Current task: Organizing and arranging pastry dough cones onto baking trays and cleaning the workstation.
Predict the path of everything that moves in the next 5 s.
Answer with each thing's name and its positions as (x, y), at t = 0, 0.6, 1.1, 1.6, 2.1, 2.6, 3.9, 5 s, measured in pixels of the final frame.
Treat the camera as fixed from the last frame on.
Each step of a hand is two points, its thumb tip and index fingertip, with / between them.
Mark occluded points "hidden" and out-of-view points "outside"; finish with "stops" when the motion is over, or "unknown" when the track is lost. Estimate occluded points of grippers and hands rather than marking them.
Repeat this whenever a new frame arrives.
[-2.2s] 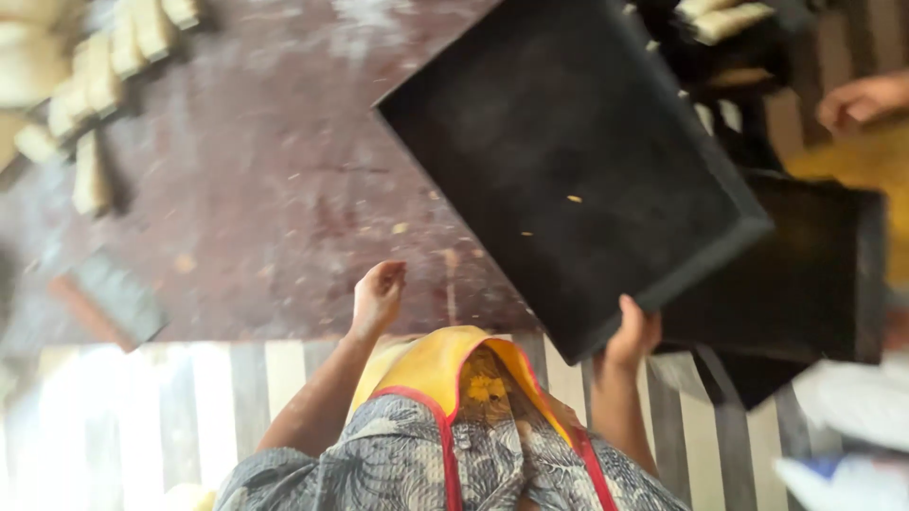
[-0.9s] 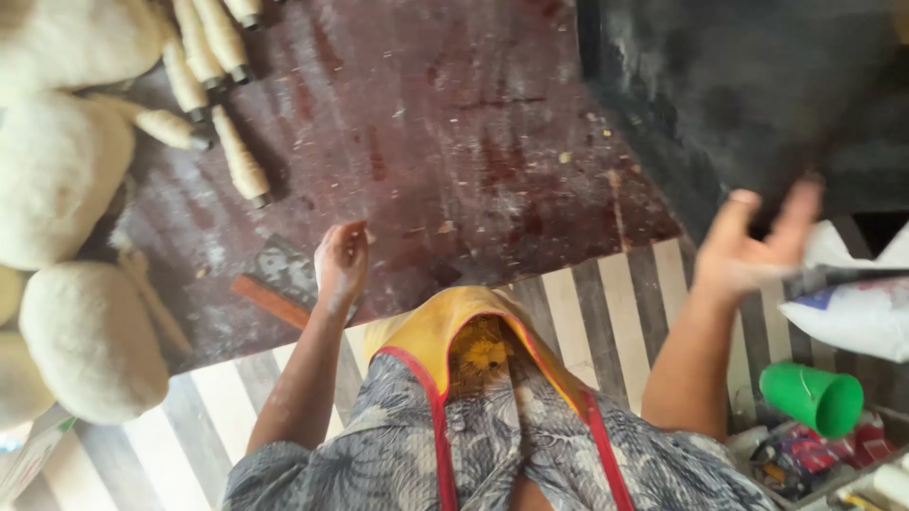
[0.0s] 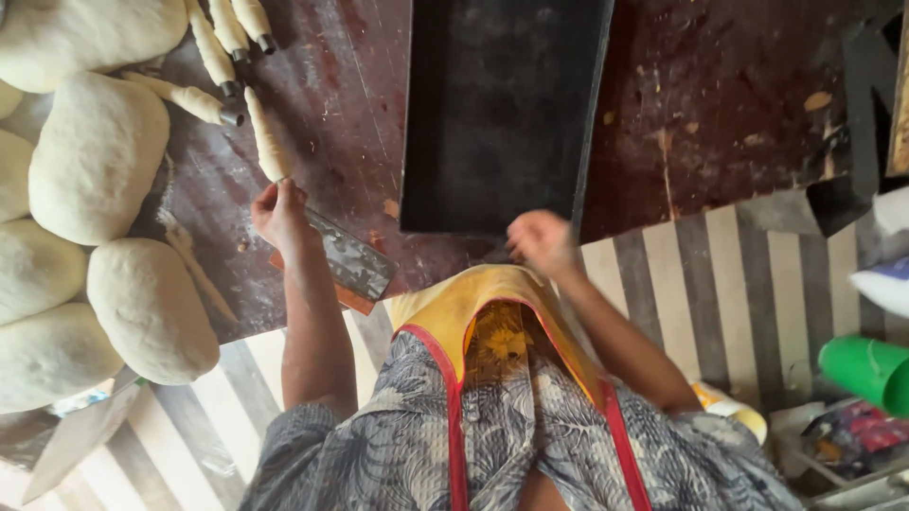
dough-wrapped cone: (267, 139) (411, 128) (422, 131) (402, 137) stops
dough-wrapped cone: (187, 99) (187, 99) (187, 99) (209, 87) (210, 102) (426, 111) (488, 150) (496, 154)
left hand: (286, 183)/(278, 186) (392, 179)/(381, 174) (404, 175)/(396, 175) (255, 104)/(248, 119) (255, 136)/(257, 136) (406, 197)/(416, 188) (461, 212)/(451, 208) (470, 216)/(457, 212)
right hand: (522, 227)/(520, 226) (548, 198)/(565, 182) (601, 179)/(607, 173) (592, 181)/(595, 177) (590, 181)/(593, 177) (468, 188)/(460, 169) (473, 190)/(457, 166) (484, 161)/(471, 155)

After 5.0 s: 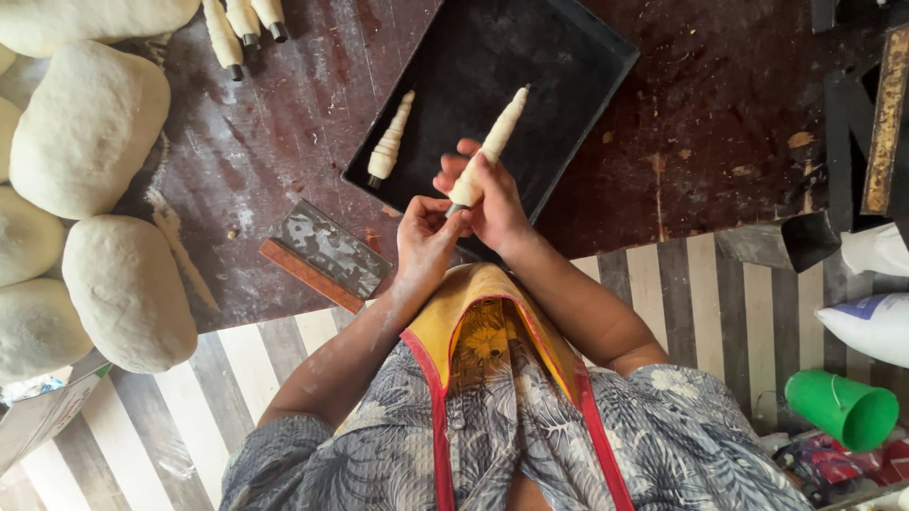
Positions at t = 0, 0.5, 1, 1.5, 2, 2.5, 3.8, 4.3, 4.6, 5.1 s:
dough-wrapped cone: (489, 149) (491, 136) (478, 143) (442, 147) (442, 134) (437, 140) (426, 134) stops
dough-wrapped cone: (223, 37) (223, 37) (223, 37) (223, 37) (223, 37) (223, 37) (340, 66) (508, 120) (476, 139) (455, 156)
left hand: (461, 213)/(447, 207) (460, 211)/(453, 208) (459, 216)/(444, 212) (427, 196)/(415, 194) (432, 193)/(418, 189) (421, 190)/(415, 191) (358, 148)/(349, 149) (485, 201)/(472, 200) (452, 206)/(442, 207) (437, 199)/(432, 201)
right hand: (476, 157)/(463, 151) (462, 161)/(459, 142) (462, 164)/(451, 162) (466, 168)/(460, 155) (458, 187)/(449, 161) (436, 169)/(431, 123) (441, 144)/(432, 120) (478, 155)/(470, 149) (525, 153)/(501, 147) (567, 182)/(556, 177)

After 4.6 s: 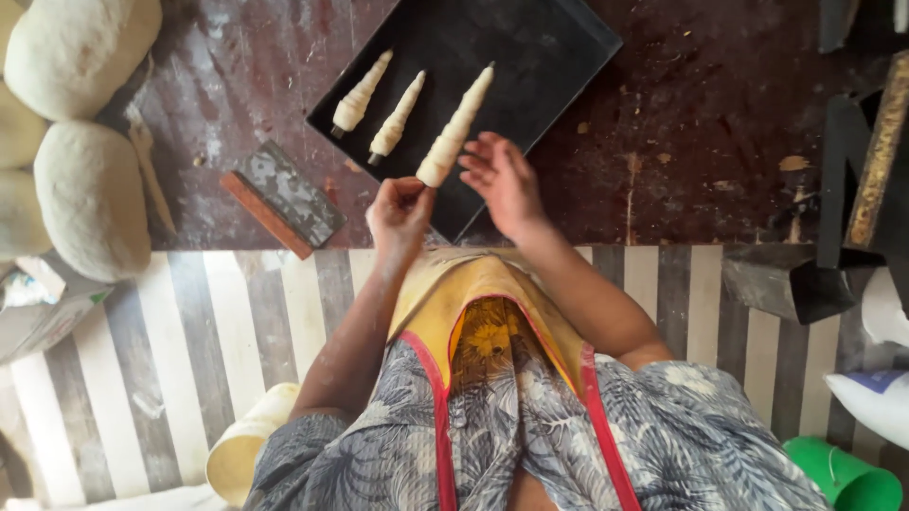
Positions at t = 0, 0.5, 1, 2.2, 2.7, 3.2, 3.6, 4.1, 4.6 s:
dough-wrapped cone: (457, 125) (442, 143) (497, 191) stops
dough-wrapped cone: outside outside outside (385, 61) (508, 104) (537, 133) (545, 151) (545, 164) (534, 169)
left hand: (429, 189)/(419, 189) (420, 184)/(415, 186) (407, 169)/(401, 168) (354, 138)/(341, 131) (460, 177)/(444, 168) (488, 190)/(472, 181) (490, 202)/(476, 193) (486, 210)/(474, 198) (481, 211)/(468, 200)
right hand: (505, 143)/(484, 137) (550, 180)/(542, 175) (542, 176)/(540, 169) (393, 107)/(390, 82) (468, 123)/(462, 127) (541, 124)/(520, 110) (578, 106)/(556, 121) (599, 114)/(572, 132) (599, 116)/(569, 136)

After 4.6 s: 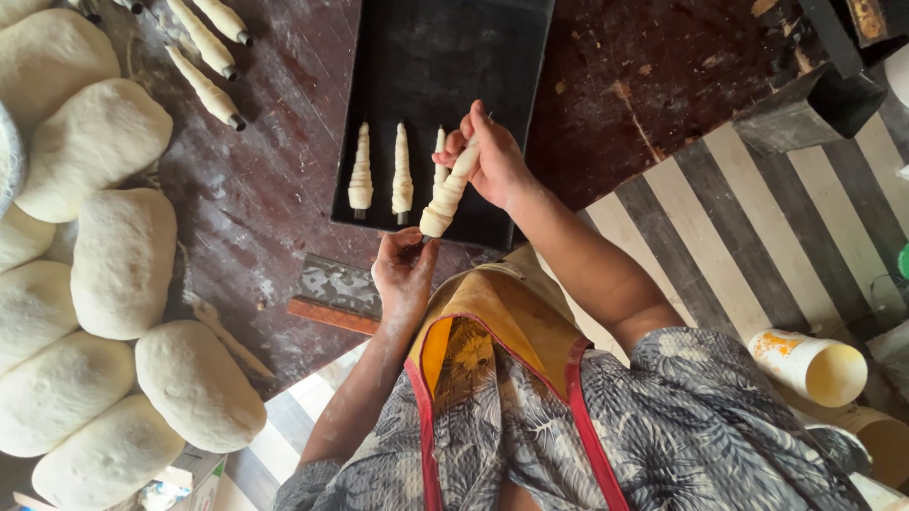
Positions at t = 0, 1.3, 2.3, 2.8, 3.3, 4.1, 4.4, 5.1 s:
dough-wrapped cone: (453, 185) (444, 187) (451, 239) stops
dough-wrapped cone: (206, 89) hidden (214, 131) (385, 121) (395, 127) (340, 73) (333, 76) (333, 76)
dough-wrapped cone: (203, 40) (203, 40) (203, 40) (203, 40) (203, 40) (203, 40) (203, 40) (87, 90)
left hand: (432, 243)/(417, 240) (430, 238)/(420, 242) (227, 186)/(224, 193) (364, 207)/(346, 208) (377, 206)/(359, 206) (334, 121)/(326, 125) (282, 124)/(273, 126) (136, 133)/(134, 138)
right hand: (483, 105)/(468, 137) (508, 152)/(537, 98) (448, 148)/(445, 132) (338, 171)/(345, 171) (362, 170)/(358, 162) (548, 126)/(562, 114) (541, 122)/(555, 107) (538, 128)/(551, 116)

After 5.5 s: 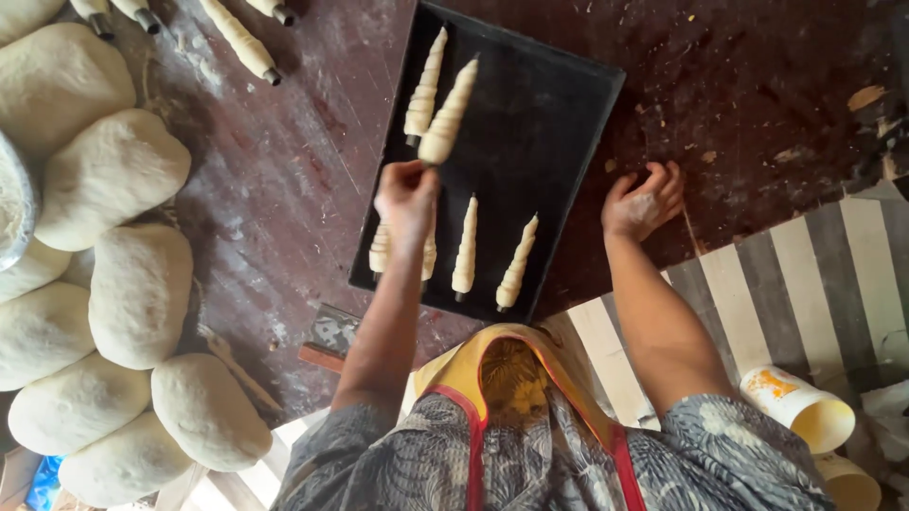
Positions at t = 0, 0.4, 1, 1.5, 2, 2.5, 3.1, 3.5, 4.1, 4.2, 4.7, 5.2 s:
dough-wrapped cone: (449, 114) (465, 106) stops
dough-wrapped cone: (240, 40) (240, 40) (222, 44) (480, 126) (524, 123) (514, 123) stops
dough-wrapped cone: (270, 7) (270, 7) (270, 7) (270, 7) (270, 7) outside (412, 76) (555, 137) (550, 128) (592, 143) stops
left hand: (429, 169)/(420, 165) (462, 165)/(451, 163) (261, 79)/(250, 91) (467, 187)/(458, 186) (520, 187)/(508, 183) (288, 6)/(271, 22) (409, 147)/(410, 144) (545, 190)/(534, 189) (552, 195)/(544, 187) (541, 212)/(534, 202) (379, 269)/(373, 263) (213, 132)/(212, 133)
right hand: (634, 173)/(651, 164) (630, 176)/(648, 165) (627, 179)/(646, 169) (637, 184)/(656, 175) (640, 184)/(661, 173) (635, 185)/(655, 174) (635, 182)/(656, 173) (640, 178)/(663, 167) (630, 176)/(649, 161) (625, 175)/(644, 161) (618, 177)/(634, 165) (610, 190)/(625, 177)

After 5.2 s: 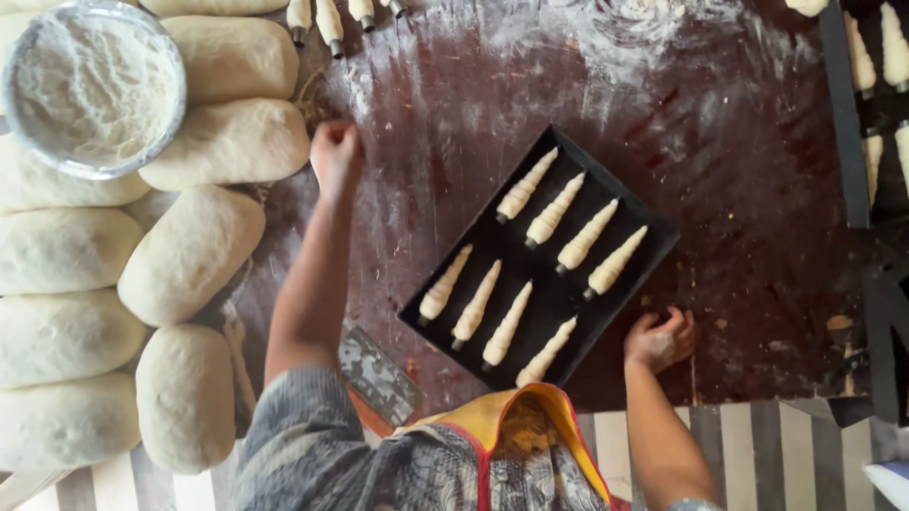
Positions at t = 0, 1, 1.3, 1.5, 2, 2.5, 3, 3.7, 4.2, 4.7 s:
dough-wrapped cone: (298, 17) (492, 78) (584, 277) (576, 293) (573, 285) (527, 273) stops
dough-wrapped cone: (330, 24) hidden hidden hidden hidden hidden hidden (296, 51) (337, 141) (366, 190)
pair of dough-wrapped cones: (375, 9) (375, 9) (375, 9) (375, 9) (375, 9) (375, 9) (375, 9) outside outside (486, 124)
left hand: (355, 130)/(350, 131) (486, 156)/(485, 143) (573, 280)/(585, 272) (569, 286)/(579, 279) (559, 275)/(570, 268) (365, 105)/(353, 87) (280, 29)/(262, 13) (279, 109)/(273, 115) (321, 192)/(317, 190) (359, 249)/(353, 242)
right hand: (655, 314)/(673, 308) (705, 341)/(728, 338) (709, 342)/(729, 339) (707, 342)/(729, 339) (705, 340)/(728, 337) (674, 324)/(693, 319) (513, 170)/(517, 156) (340, 14)/(356, 5) (348, 10)/(362, 14) (494, 192)/(483, 191)

